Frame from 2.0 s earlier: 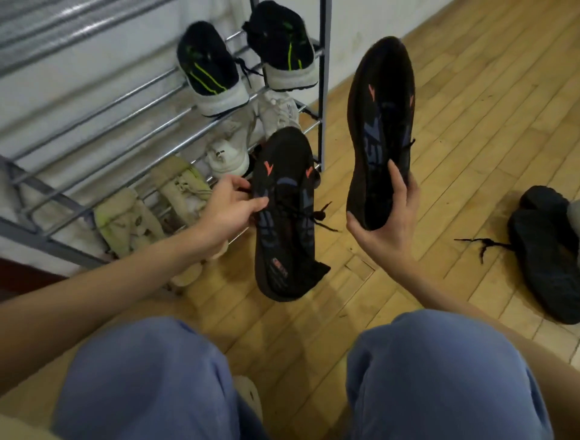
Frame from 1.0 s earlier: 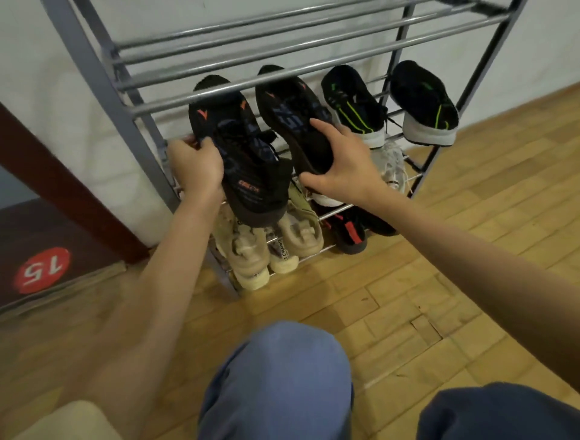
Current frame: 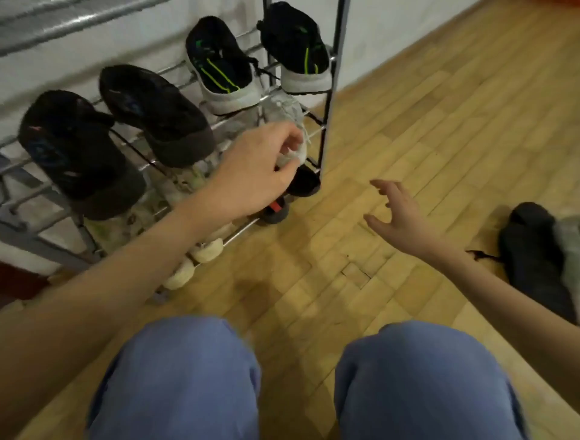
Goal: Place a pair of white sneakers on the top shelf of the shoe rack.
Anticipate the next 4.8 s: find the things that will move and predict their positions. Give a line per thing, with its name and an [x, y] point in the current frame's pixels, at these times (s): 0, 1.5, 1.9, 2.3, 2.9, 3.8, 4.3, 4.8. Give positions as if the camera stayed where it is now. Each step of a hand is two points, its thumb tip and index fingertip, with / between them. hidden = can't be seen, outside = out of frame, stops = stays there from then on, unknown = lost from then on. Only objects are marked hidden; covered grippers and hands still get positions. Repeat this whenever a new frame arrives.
white knit sneaker with green heel stripe: [569, 249] outside [562, 243] [539, 246] [527, 225] [423, 52] outside outside
white knit sneaker with green heel stripe: hidden outside outside outside outside [510, 2] outside outside
left hand: [300, 152]/[305, 135] [488, 255]/[494, 246] [520, 227]/[482, 215] [462, 249]/[448, 229] [426, 228]/[423, 222] [289, 116]/[280, 86] outside outside
right hand: [364, 216]/[372, 184] [573, 274]/outside [549, 281]/[562, 251] outside outside [458, 113]/[485, 110] outside outside

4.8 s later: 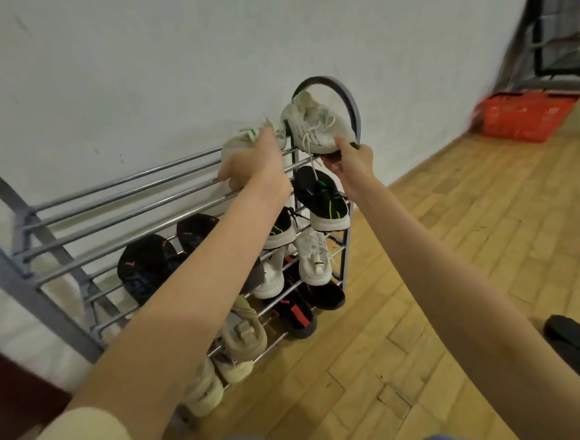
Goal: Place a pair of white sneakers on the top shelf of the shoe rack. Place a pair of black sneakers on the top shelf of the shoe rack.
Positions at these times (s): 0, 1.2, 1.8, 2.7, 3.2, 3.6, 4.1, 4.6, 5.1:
white knit sneaker with green heel stripe: [249, 143] hidden hidden hidden hidden hidden hidden [258, 153] [258, 153]
black and grey lettered sneaker: outside outside outside [477, 347] [447, 329] [440, 325] [412, 326] [376, 271] [301, 153]
black and grey lettered sneaker: outside outside outside outside outside outside [513, 356] [446, 272] [354, 212]
left hand: [275, 134]/[248, 157] [419, 345]/[416, 331] [440, 362]/[438, 351] [450, 351]/[441, 355] [426, 328]/[423, 341] [422, 319]/[415, 336] [398, 315]/[390, 329] [357, 271]/[353, 285] [275, 179]/[285, 203]
right hand: [334, 138]/[332, 142] [534, 406]/[564, 387] [574, 422]/outside [547, 348]/[533, 349] [540, 339]/[541, 315] [558, 344]/[541, 322] [469, 365]/[456, 325] [419, 280]/[437, 250] unknown

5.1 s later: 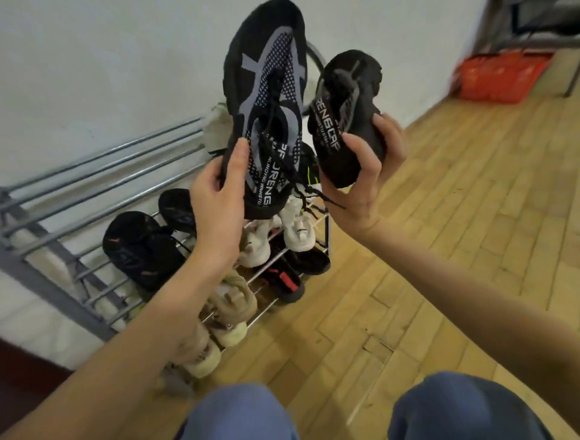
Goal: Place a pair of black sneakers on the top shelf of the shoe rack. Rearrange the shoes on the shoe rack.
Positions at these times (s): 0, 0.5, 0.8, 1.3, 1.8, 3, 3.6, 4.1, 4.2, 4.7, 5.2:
white knit sneaker with green heel stripe: [217, 129] [217, 129] [217, 129] [217, 129] [217, 129] [217, 129] [217, 129] [217, 129] [217, 129] [217, 129] [240, 117]
white knit sneaker with green heel stripe: [291, 90] [291, 90] [291, 90] [291, 90] [291, 90] [291, 90] [303, 57] [271, 61] [265, 51] [236, 13] [280, 60]
black and grey lettered sneaker: [266, 109] [84, 123] [55, 142] [59, 171] [50, 175] [40, 189] stops
black and grey lettered sneaker: [326, 170] [190, 82] [127, 83] [133, 149] [134, 153] [112, 161] stops
left hand: [244, 137]/[258, 164] [62, 136]/[114, 169] [51, 147]/[74, 153] [68, 157]/[48, 167] [113, 199]/[78, 158] [248, 149]/[221, 68] [257, 91]/[223, 67] [184, 20]/[192, 71] [184, 16]/[192, 71] [232, 26]/[240, 34] [253, 130]/[247, 88]

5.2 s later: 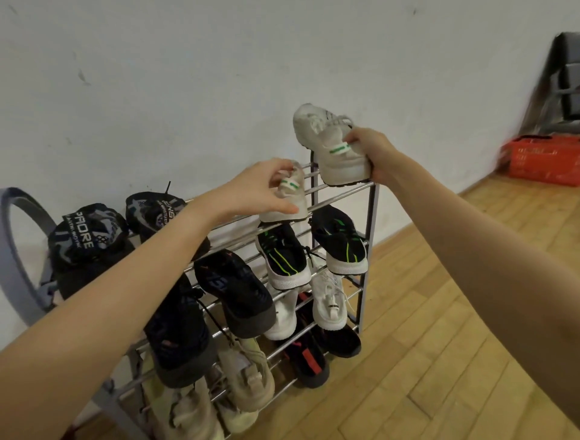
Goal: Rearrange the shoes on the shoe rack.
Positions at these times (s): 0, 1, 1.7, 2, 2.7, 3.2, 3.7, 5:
white knit sneaker with green heel stripe: [287, 195] [288, 187] [295, 170] [299, 171] [310, 175] stops
white knit sneaker with green heel stripe: [331, 143] [334, 168] [357, 169] [358, 170] [357, 161] stops
black sneaker with neon green stripes: [283, 255] [283, 255] [283, 255] [283, 255] [286, 253] [288, 251] [288, 253] [300, 242]
black sneaker with neon green stripes: [339, 239] [339, 239] [339, 239] [339, 239] [337, 238] [339, 242] [330, 231] [334, 230]
left hand: [298, 210]/[297, 169] [301, 208]/[287, 185] [350, 181]/[336, 156] [338, 188]/[324, 163] [314, 262]/[307, 238] [293, 282]/[289, 269] [296, 287]/[295, 273] [339, 263]/[338, 256]
right hand: [345, 144]/[343, 140] [348, 185]/[357, 177] [368, 186]/[369, 165] [372, 193]/[382, 169] [335, 241]/[350, 228] [340, 264]/[352, 244] [341, 246]/[349, 229] [358, 250]/[358, 230]

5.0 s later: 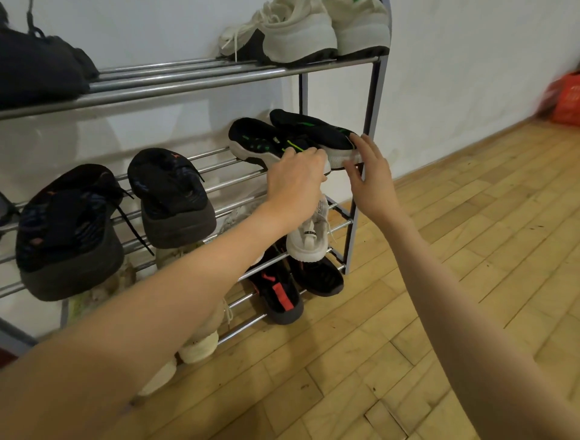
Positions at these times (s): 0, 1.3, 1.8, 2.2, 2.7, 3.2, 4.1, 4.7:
black sneaker with neon green stripes: [270, 145] [281, 151] stops
black sneaker with neon green stripes: [319, 136] [335, 144] stops
white sneaker with tongue label: [240, 222] [257, 225] [266, 228] [271, 227] [286, 214] stops
white sneaker with tongue label: [309, 236] [307, 204] [312, 206] [315, 207] [324, 207] [324, 212] stops
black sneaker with red heel tab: [317, 274] [317, 274] [317, 274] [317, 274] [317, 274] [317, 274] [351, 289] [348, 327]
left hand: [316, 171]/[316, 162] [253, 263]/[252, 235] [281, 260]/[267, 229] [287, 262]/[269, 247] [323, 240]/[307, 223] [293, 323]/[289, 301] [297, 299]/[290, 310] [307, 341]/[316, 350]
right hand: [347, 160]/[351, 134] [301, 230]/[310, 209] [326, 229]/[337, 208] [343, 233]/[342, 201] [357, 239]/[343, 203] [335, 288]/[344, 293] [400, 301]/[391, 301] [394, 272]/[377, 282]

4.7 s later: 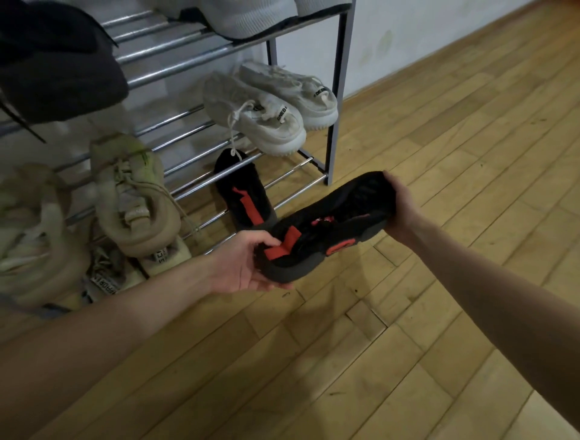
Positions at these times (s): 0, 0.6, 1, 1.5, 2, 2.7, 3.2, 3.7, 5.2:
black sneaker with red heel tab: [245, 192] [245, 192] [244, 195] [244, 194] [245, 194] [264, 176] stops
black sneaker with red heel tab: [326, 227] [295, 202] [288, 179] [287, 176] [293, 166] [309, 167] stops
beige sneaker with lime toe: [38, 236] [38, 236] [38, 236] [38, 236] [38, 236] [38, 236] [38, 236] [38, 236] [29, 204]
beige sneaker with lime toe: [133, 195] [133, 195] [133, 195] [133, 195] [133, 195] [133, 195] [133, 195] [133, 195] [108, 175]
left hand: [282, 248]/[295, 258] [298, 231]/[303, 249] [254, 221]/[246, 235] [255, 211]/[256, 224] [259, 220]/[259, 222] [279, 198]/[277, 198] [281, 192]/[278, 204] [271, 248]/[271, 243] [25, 277]/[10, 233]
right hand: [381, 170]/[362, 186] [306, 210]/[304, 212] [301, 167]/[298, 171] [283, 197]/[310, 172] [303, 190]/[311, 156] [319, 191]/[323, 169] [316, 190]/[323, 171] [301, 203]/[300, 180] [98, 216]/[97, 183]

